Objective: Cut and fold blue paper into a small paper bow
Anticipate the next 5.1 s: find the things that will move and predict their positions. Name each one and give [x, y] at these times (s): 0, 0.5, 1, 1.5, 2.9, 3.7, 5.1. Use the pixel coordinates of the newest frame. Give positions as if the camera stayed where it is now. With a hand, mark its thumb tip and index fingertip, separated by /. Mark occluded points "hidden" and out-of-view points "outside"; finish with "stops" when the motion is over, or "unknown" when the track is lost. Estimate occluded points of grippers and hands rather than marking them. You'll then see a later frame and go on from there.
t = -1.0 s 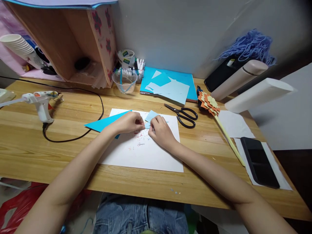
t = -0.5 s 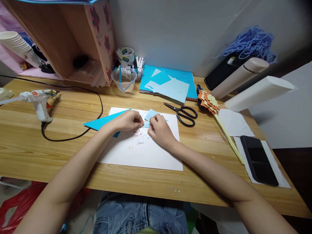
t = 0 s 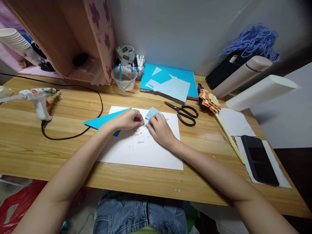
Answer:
left hand: [141, 124]/[142, 126] [142, 125]/[142, 126] [142, 125]/[143, 126] [143, 125]/[143, 127] [146, 123]/[146, 123] [148, 125]/[146, 123] [143, 124]/[145, 123]

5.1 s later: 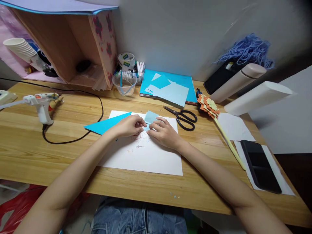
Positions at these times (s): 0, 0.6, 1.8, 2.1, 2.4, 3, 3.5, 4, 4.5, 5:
light blue folded paper bow: [150, 121] [151, 121] [155, 125] [156, 125] [155, 124] [155, 125] [154, 121] [150, 123] [151, 122] [152, 120]
left hand: [142, 128]/[144, 127] [143, 128]/[144, 127] [153, 123]/[151, 127] [154, 123]/[151, 127] [153, 122]/[151, 128] [153, 122]/[153, 126] [146, 113]/[153, 133] [153, 119]/[151, 126] [152, 118]/[150, 126] [154, 121]/[150, 126]
right hand: [152, 132]/[148, 136] [165, 118]/[163, 115] [159, 120]/[158, 120] [158, 120]/[157, 120] [159, 120]/[157, 120] [159, 120]/[157, 120] [163, 123]/[157, 122] [157, 129]/[155, 127] [158, 121]/[158, 124] [158, 120]/[159, 122]

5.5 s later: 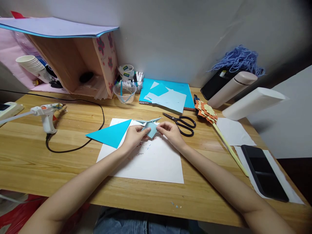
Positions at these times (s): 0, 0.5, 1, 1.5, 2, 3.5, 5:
light blue folded paper bow: [151, 128] [151, 128] [148, 123] [143, 117] [142, 116] [145, 118] [139, 113]
black scissors: [179, 122] [179, 122] [180, 122] [179, 129] [161, 150] [160, 150] [151, 139]
left hand: [152, 128]/[149, 134] [152, 129]/[148, 134] [151, 125]/[147, 128] [144, 119]/[143, 121] [144, 118]/[142, 122] [146, 120]/[144, 125] [139, 114]/[138, 119]
right hand: [157, 127]/[158, 129] [156, 128]/[158, 129] [185, 127]/[184, 122] [182, 126]/[172, 136] [166, 142]/[155, 158] [159, 147]/[156, 158] [148, 138]/[151, 147]

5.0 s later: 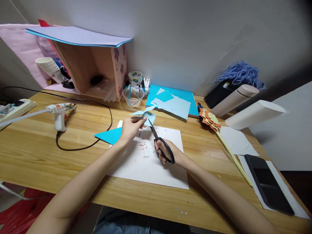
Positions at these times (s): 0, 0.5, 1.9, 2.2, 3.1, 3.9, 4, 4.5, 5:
light blue folded paper bow: [148, 116] [148, 117] [152, 120] stops

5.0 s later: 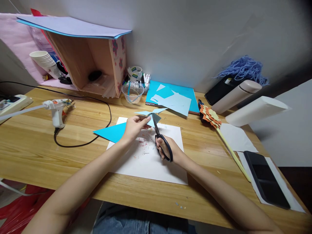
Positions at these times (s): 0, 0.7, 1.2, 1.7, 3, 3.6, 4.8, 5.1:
light blue folded paper bow: [153, 117] [152, 116] [162, 127] [172, 130] [164, 135] [163, 129] [162, 133] [162, 133]
black scissors: [160, 138] [182, 129] [190, 127] stops
left hand: [153, 118]/[150, 120] [150, 118]/[150, 120] [162, 128]/[160, 128] [167, 132]/[168, 135] [168, 137]/[161, 139] [167, 132]/[164, 133] [166, 135]/[165, 136] [166, 135]/[165, 134]
right hand: [157, 138]/[158, 146] [178, 130]/[183, 134] [173, 133]/[172, 126] [179, 136]/[175, 135] [174, 145]/[167, 144] [179, 131]/[179, 129] [172, 140]/[170, 140] [171, 138]/[170, 140]

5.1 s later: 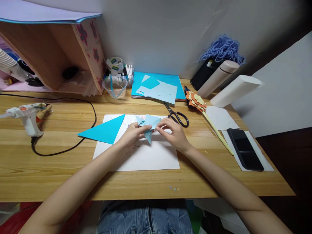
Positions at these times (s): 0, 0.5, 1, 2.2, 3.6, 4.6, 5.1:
left hand: [153, 126]/[152, 125] [155, 128]/[153, 129] [156, 129]/[153, 131] [157, 130]/[152, 125] [155, 130]/[152, 131] [152, 128]/[150, 133] [152, 128]/[149, 133]

